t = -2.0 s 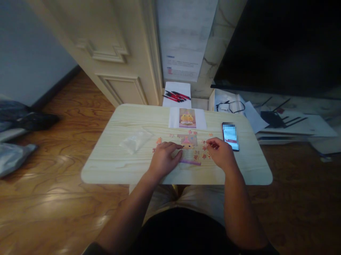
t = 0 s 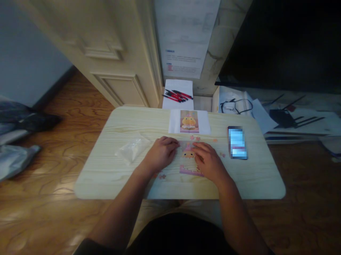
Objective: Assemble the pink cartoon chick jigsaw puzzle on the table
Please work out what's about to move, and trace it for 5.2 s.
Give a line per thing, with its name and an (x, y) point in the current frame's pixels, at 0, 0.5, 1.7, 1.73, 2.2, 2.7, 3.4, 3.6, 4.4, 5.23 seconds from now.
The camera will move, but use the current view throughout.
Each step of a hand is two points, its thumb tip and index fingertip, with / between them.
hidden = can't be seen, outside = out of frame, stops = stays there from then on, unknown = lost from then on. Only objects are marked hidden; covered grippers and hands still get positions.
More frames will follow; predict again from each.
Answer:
left hand: (176, 150)/(182, 148) (175, 154)/(183, 150) (175, 157)/(178, 153) (175, 157)/(178, 153) (173, 165)/(176, 159) (183, 172)/(184, 162) (182, 181)/(182, 171) (173, 165)/(175, 158) (181, 152)/(183, 150) (180, 163)/(186, 158)
right hand: (197, 155)/(189, 150) (198, 156)/(188, 151) (201, 158)/(193, 154) (201, 159)/(193, 155) (199, 164)/(192, 157) (198, 168)/(191, 160) (197, 174)/(192, 163) (197, 173)/(192, 163) (202, 168)/(198, 161) (206, 165)/(198, 157)

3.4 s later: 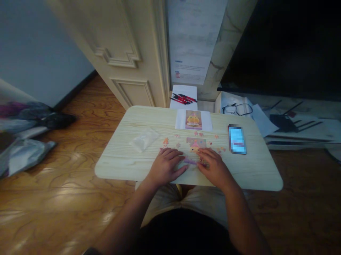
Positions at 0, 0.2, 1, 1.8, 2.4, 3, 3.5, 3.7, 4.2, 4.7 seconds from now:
small pink jigsaw piece: hidden hidden hidden hidden hidden (224, 149) (205, 152) (204, 154) (203, 148) (195, 154)
left hand: (186, 167)/(186, 160) (178, 155)/(180, 149) (186, 145)/(187, 144) (184, 154)/(189, 150) (192, 165)/(195, 161) (194, 160)/(195, 154) (195, 171)/(198, 170) (195, 170)/(198, 169) (194, 160)/(196, 157) (192, 159)/(192, 156)
right hand: (199, 163)/(195, 153) (199, 162)/(195, 153) (204, 159)/(200, 152) (207, 156)/(200, 149) (224, 158)/(219, 152) (226, 150)/(223, 149) (208, 155)/(204, 153) (208, 155)/(205, 155) (210, 153)/(203, 148) (195, 155)/(196, 155)

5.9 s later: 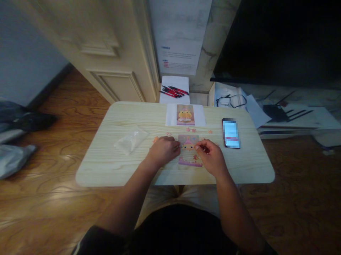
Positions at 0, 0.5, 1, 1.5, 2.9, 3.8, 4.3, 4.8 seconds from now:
left hand: (179, 148)/(178, 148) (178, 149)/(181, 147) (180, 148)/(182, 146) (178, 146)/(178, 144) (177, 146)/(178, 143) (177, 147)/(183, 145) (174, 146)/(177, 141) (185, 158)/(184, 139)
right hand: (196, 147)/(196, 147) (196, 152)/(188, 148) (195, 152)/(189, 148) (195, 153)/(188, 149) (195, 153)/(188, 149) (195, 153)/(188, 148) (199, 152)/(192, 147) (197, 156)/(197, 143)

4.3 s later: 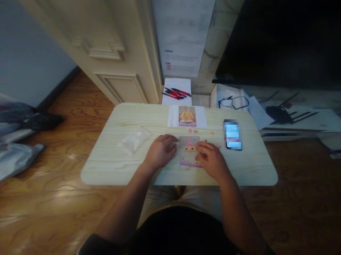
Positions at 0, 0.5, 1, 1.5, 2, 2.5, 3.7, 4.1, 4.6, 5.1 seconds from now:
small orange-pink jigsaw piece: hidden hidden hidden hidden (225, 149) (219, 148) (199, 148) (199, 149) (199, 149) (215, 145)
left hand: (176, 146)/(179, 141) (187, 158)/(186, 139) (184, 158)/(185, 141) (182, 162)/(180, 148) (181, 162)/(178, 149) (181, 163)/(180, 151) (179, 152)/(180, 152) (178, 150)/(179, 150) (197, 151)/(196, 149) (192, 153)/(192, 150)
right hand: (200, 153)/(194, 148) (199, 157)/(198, 144) (198, 156)/(196, 146) (217, 153)/(214, 147) (226, 150)/(224, 145) (221, 148)/(218, 146) (200, 149)/(200, 148) (200, 149)/(200, 149) (199, 150)/(199, 148) (213, 146)/(214, 141)

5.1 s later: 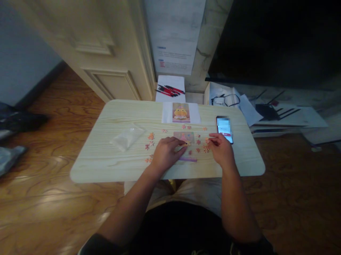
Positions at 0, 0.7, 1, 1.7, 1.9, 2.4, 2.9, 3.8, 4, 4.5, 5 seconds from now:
small orange-pink jigsaw piece: (208, 140) (198, 145) (198, 145) (194, 143) (196, 143) (193, 145) (189, 143) (185, 140) (188, 140) (189, 141) (196, 141)
left hand: (186, 148)/(185, 145) (187, 154)/(185, 146) (181, 152)/(182, 146) (184, 155)/(187, 148) (184, 155)/(188, 148) (184, 155)/(188, 147) (169, 143)/(172, 140) (172, 146)/(173, 144) (173, 146)/(177, 145) (172, 148)/(177, 147) (172, 151)/(179, 146)
right hand: (206, 141)/(207, 136) (199, 150)/(198, 148) (201, 150)/(197, 148) (195, 144)/(194, 143) (198, 142)/(195, 142) (195, 146)/(193, 145) (192, 146)/(189, 145) (186, 141)/(185, 138) (190, 142)/(188, 139) (190, 142)/(189, 140) (197, 141)/(195, 140)

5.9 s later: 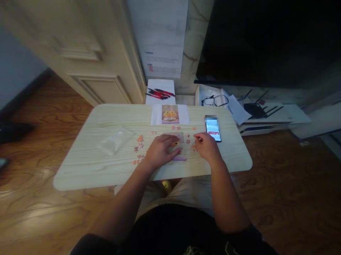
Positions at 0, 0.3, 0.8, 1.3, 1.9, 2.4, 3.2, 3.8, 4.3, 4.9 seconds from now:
small dark pink jigsaw piece: (195, 139) (188, 139) (189, 143) (183, 143) (182, 143) (183, 145) (183, 144) (182, 142) (190, 143) (156, 147)
left hand: (180, 149)/(181, 141) (165, 148)/(169, 142) (160, 147)/(166, 143) (164, 150)/(169, 145) (167, 151)/(171, 147) (174, 149)/(181, 144) (175, 149)/(181, 144) (174, 148)/(181, 143) (175, 150)/(181, 145) (142, 153)/(145, 144)
right hand: (196, 139)/(193, 137) (191, 137)/(189, 136) (190, 142)/(189, 141) (185, 144)/(184, 144) (184, 144)/(184, 145) (183, 145)/(184, 147) (183, 144)/(185, 144) (186, 144)/(182, 143) (194, 144)/(189, 144) (158, 149)/(153, 148)

